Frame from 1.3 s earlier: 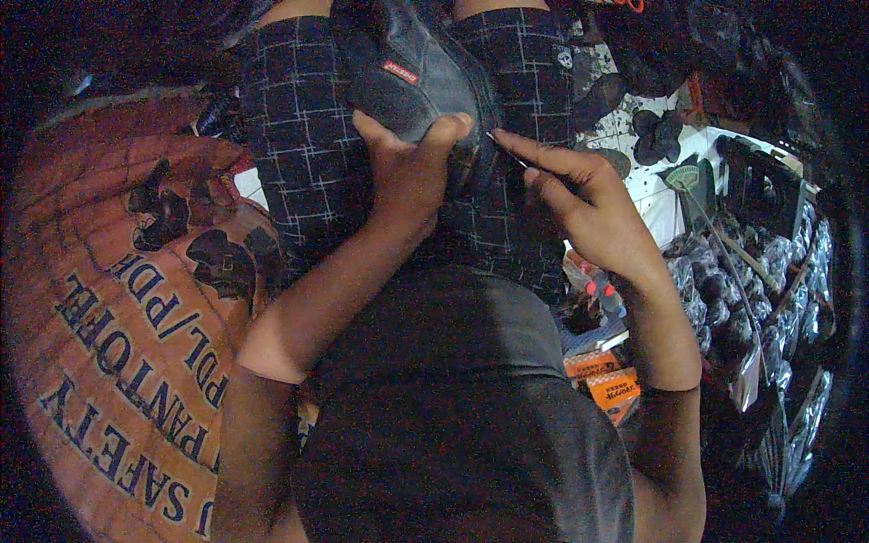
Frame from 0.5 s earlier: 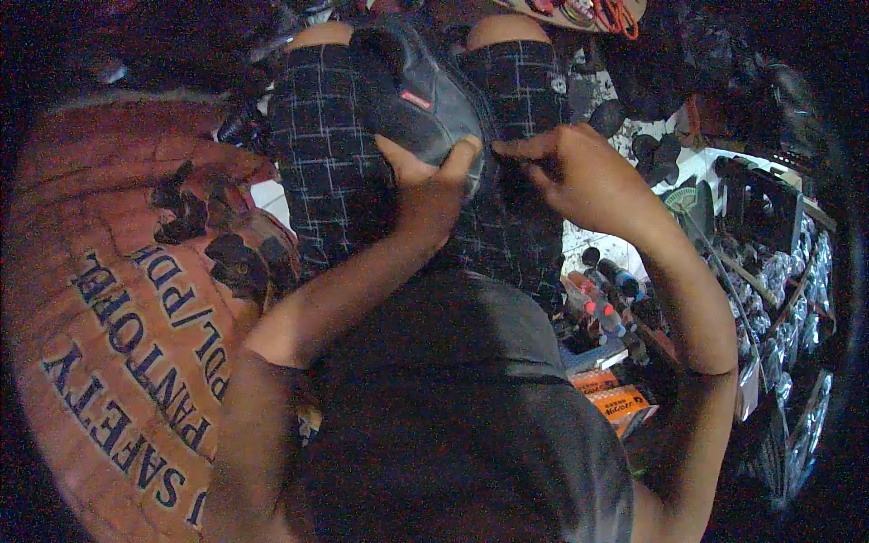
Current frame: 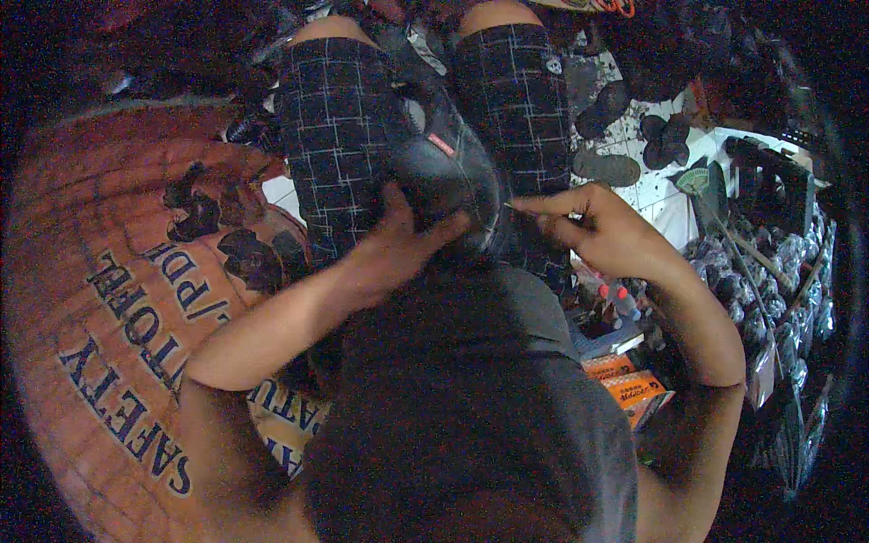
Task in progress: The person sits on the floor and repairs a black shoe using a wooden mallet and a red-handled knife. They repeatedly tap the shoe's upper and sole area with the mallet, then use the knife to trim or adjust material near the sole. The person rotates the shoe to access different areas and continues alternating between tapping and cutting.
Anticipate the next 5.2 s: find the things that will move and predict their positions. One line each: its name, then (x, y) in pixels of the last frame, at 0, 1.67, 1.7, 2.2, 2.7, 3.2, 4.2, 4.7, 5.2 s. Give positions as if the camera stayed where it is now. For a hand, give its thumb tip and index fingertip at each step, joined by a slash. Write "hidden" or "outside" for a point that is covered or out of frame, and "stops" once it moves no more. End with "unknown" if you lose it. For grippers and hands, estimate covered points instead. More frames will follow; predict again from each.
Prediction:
black shoe with red label: (448, 160) (431, 172) (431, 172) (435, 169) (447, 157) (467, 155) (463, 169) (452, 174) (454, 176)
wooden-handled stitching awl: (532, 213) (525, 218) (525, 217) (533, 209) (542, 200) (578, 176) (554, 186) hidden hidden
left hand: (461, 203)/(411, 186) (434, 241)/(478, 204) (434, 243)/(477, 204) (432, 238)/(464, 212) (453, 213)/(476, 185) (350, 159)/(350, 118) (426, 177)/(425, 171) (380, 177)/(401, 178) (386, 186)/(416, 189)
right hand: (548, 225)/(519, 210) (541, 230)/(518, 211) (541, 229)/(518, 211) (542, 228)/(516, 208) (542, 209)/(535, 196) (567, 189)/(561, 177) (547, 190)/(555, 179) (549, 204)/(535, 179) (535, 207)/(543, 190)

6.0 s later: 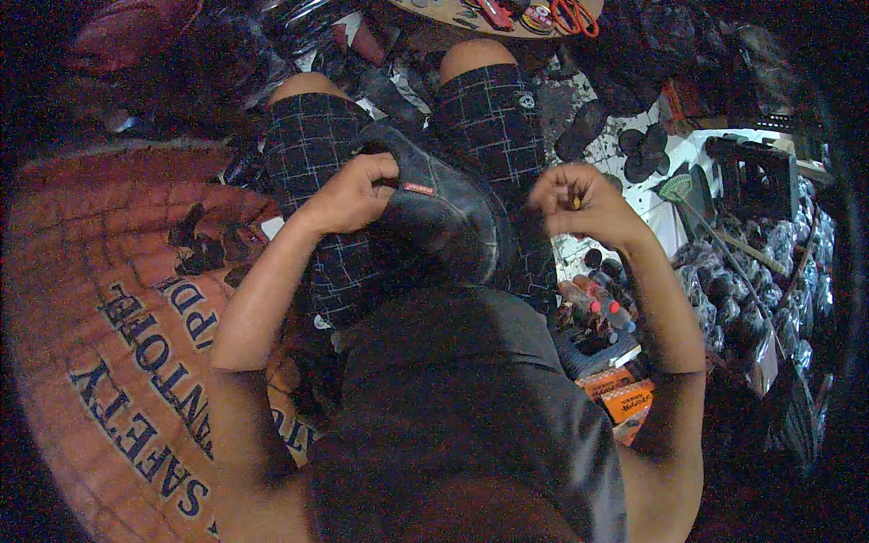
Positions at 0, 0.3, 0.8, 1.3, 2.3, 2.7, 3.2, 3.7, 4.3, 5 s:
black shoe with red label: (437, 204) (426, 182) (340, 92) (262, 60) (330, 105) (342, 136) (331, 145) (315, 147) (416, 193) (431, 199)
wooden-handled stitching awl: (574, 202) (541, 192) (581, 70) (570, 16) (493, 119) (485, 129) (484, 150) (430, 159) (565, 212) (552, 241)
left hand: (406, 196)/(414, 187) (397, 177)/(408, 160) (290, 97)/(292, 71) (221, 94)/(202, 71) (273, 124)/(254, 115) (295, 153)/(285, 145) (287, 158)/(284, 147) (268, 163)/(266, 155) (368, 194)/(366, 189) (245, 153)/(244, 160)
right hand: (537, 226)/(535, 210) (499, 200)/(510, 195) (523, 53)/(517, 38) outside (474, 30)/(444, 35) (464, 125)/(464, 111) (446, 173)/(475, 157) (413, 186)/(412, 159) (536, 245)/(505, 225) (539, 254)/(506, 262)

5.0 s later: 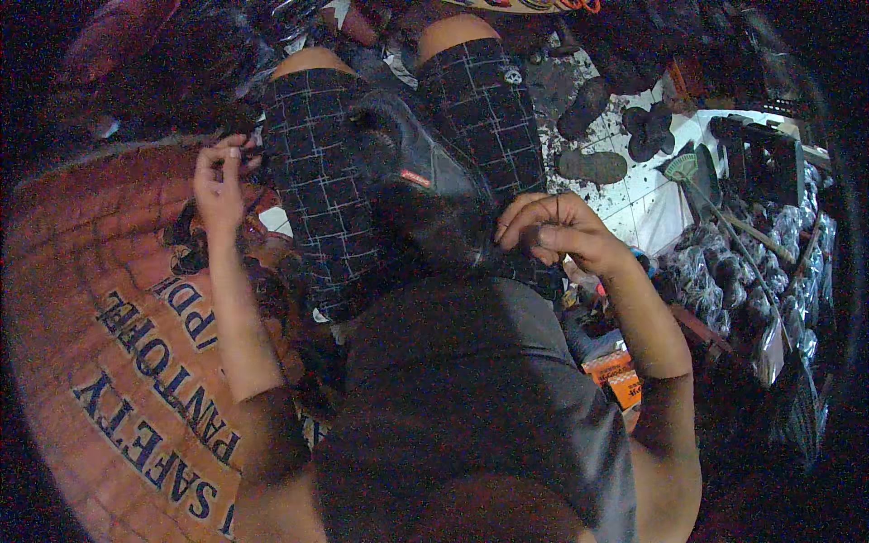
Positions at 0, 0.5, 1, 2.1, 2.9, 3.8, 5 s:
wooden-handled stitching awl: (558, 225) (561, 208) (517, 233) (537, 195) hidden hidden (546, 219)
left hand: (234, 146)/(233, 152) (303, 167)/(291, 151) (316, 159)/(310, 170) (409, 209)/(394, 180) (411, 207)/(415, 180) (409, 214)/(416, 186) (412, 206)/(417, 183)
right hand: (545, 240)/(510, 247) (541, 219)/(539, 207) (523, 236)/(526, 224) (533, 201)/(536, 179) (541, 236)/(530, 215) (616, 127)/(604, 117) (503, 228)/(526, 229)

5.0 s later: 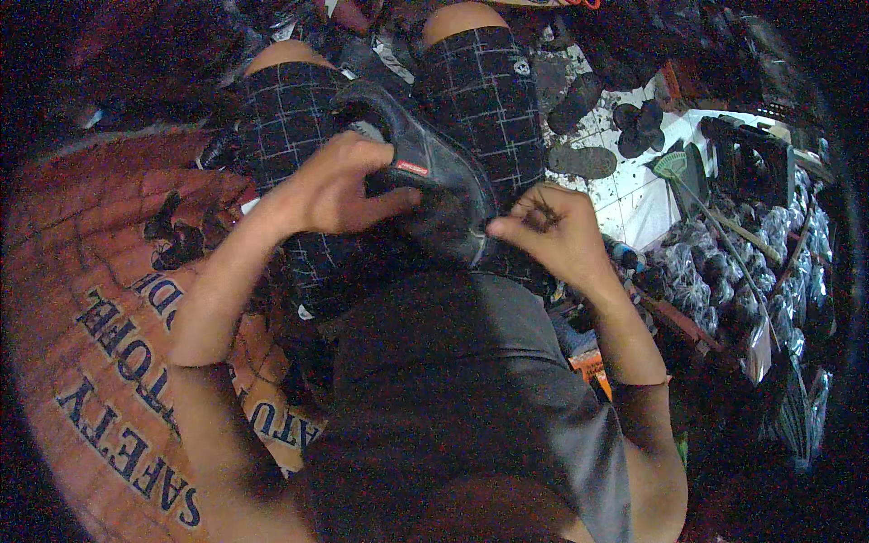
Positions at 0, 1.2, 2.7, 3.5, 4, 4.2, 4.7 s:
black shoe with red label: (428, 174) (425, 172) (431, 182) (428, 176) (426, 164) (361, 91) (242, 25)
wooden-handled stitching awl: (540, 214) hidden (521, 208) hidden hidden hidden (572, 33)
left hand: (404, 198)/(410, 175) (278, 142)/(256, 144) (413, 192)/(421, 191) (384, 178)/(387, 177) (404, 178)/(425, 166) (362, 124)/(360, 99) (275, 71)/(235, 45)
right hand: (496, 223)/(520, 224) (469, 229)/(513, 231) (530, 212)/(501, 201) (499, 208)/(518, 204) (634, 62)/(673, 93) (605, 51)/(610, 76) (524, 40)/outside

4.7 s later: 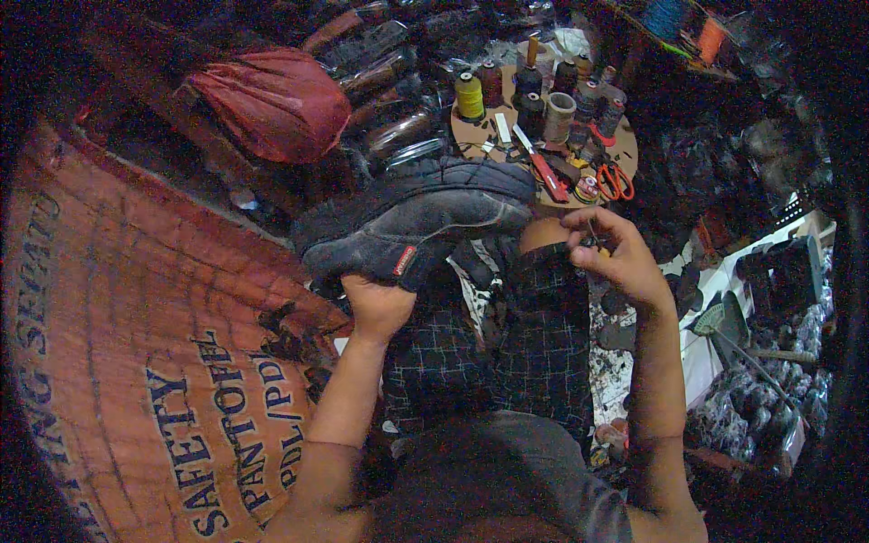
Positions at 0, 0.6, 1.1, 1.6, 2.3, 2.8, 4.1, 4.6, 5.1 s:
black shoe with red label: (414, 224) (486, 292) (502, 267) (504, 266) (501, 273) (502, 274) (502, 285) stops
wooden-handled stitching awl: (595, 244) (579, 298) (612, 260) hidden hidden hidden hidden hidden hidden
red-handled knife: (539, 163) (539, 163) (539, 163) (539, 163) (536, 159) (538, 159) (589, 283) (581, 287) (580, 292)
left hand: (424, 257)/(401, 230) (446, 346)/(447, 322) (521, 293)/(499, 230) (522, 291)/(498, 231) (524, 294)/(501, 235) (523, 292)/(499, 233) (530, 217)/(528, 218) (526, 220)/(523, 221) (525, 227)/(518, 226)
right hand: (565, 256)/(565, 217) (542, 322)/(554, 272) (576, 266)/(579, 241) (571, 153)/(572, 137) (530, 170)/(543, 154) (538, 162)/(549, 153) (631, 304)/(620, 275) (623, 305)/(606, 277) (615, 309)/(601, 283)

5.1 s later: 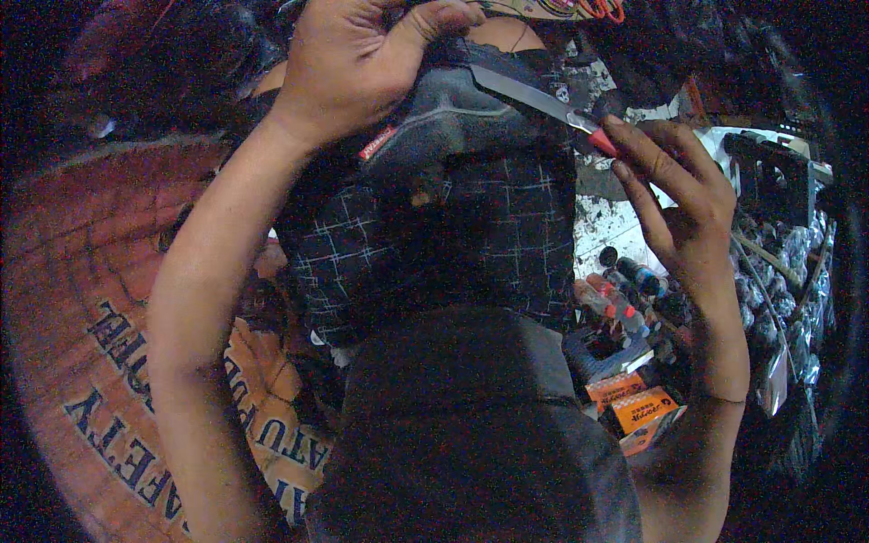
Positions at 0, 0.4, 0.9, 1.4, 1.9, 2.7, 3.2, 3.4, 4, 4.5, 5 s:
black shoe with red label: (429, 115) (429, 115) (429, 115) (421, 121) (416, 116) (398, 98) (392, 95) (392, 99) (420, 92) (424, 100) (424, 100)
red-handled knife: (588, 129) (583, 121) (658, 91) (570, 49) (561, 49) (554, 32) (553, 26) (553, 34) (574, 13) (595, 70) (568, 115)
left hand: (463, 9)/(450, 13) outside/(440, 6) outside (452, 44)/(422, 46) outside/(409, 2) (378, 33)/(389, 12) (322, 20)/outside (316, 22)/outside outside outside outside
right hand: (627, 163)/(608, 118) (626, 160)/(610, 117) (605, 141)/(633, 108) (499, 128)/(536, 74) (498, 121)/(536, 73) (496, 104)/(531, 64) (495, 99)/(529, 63) (497, 101)/(527, 64) (499, 83)/(533, 49) (594, 107)/(604, 73) (607, 150)/(608, 98)

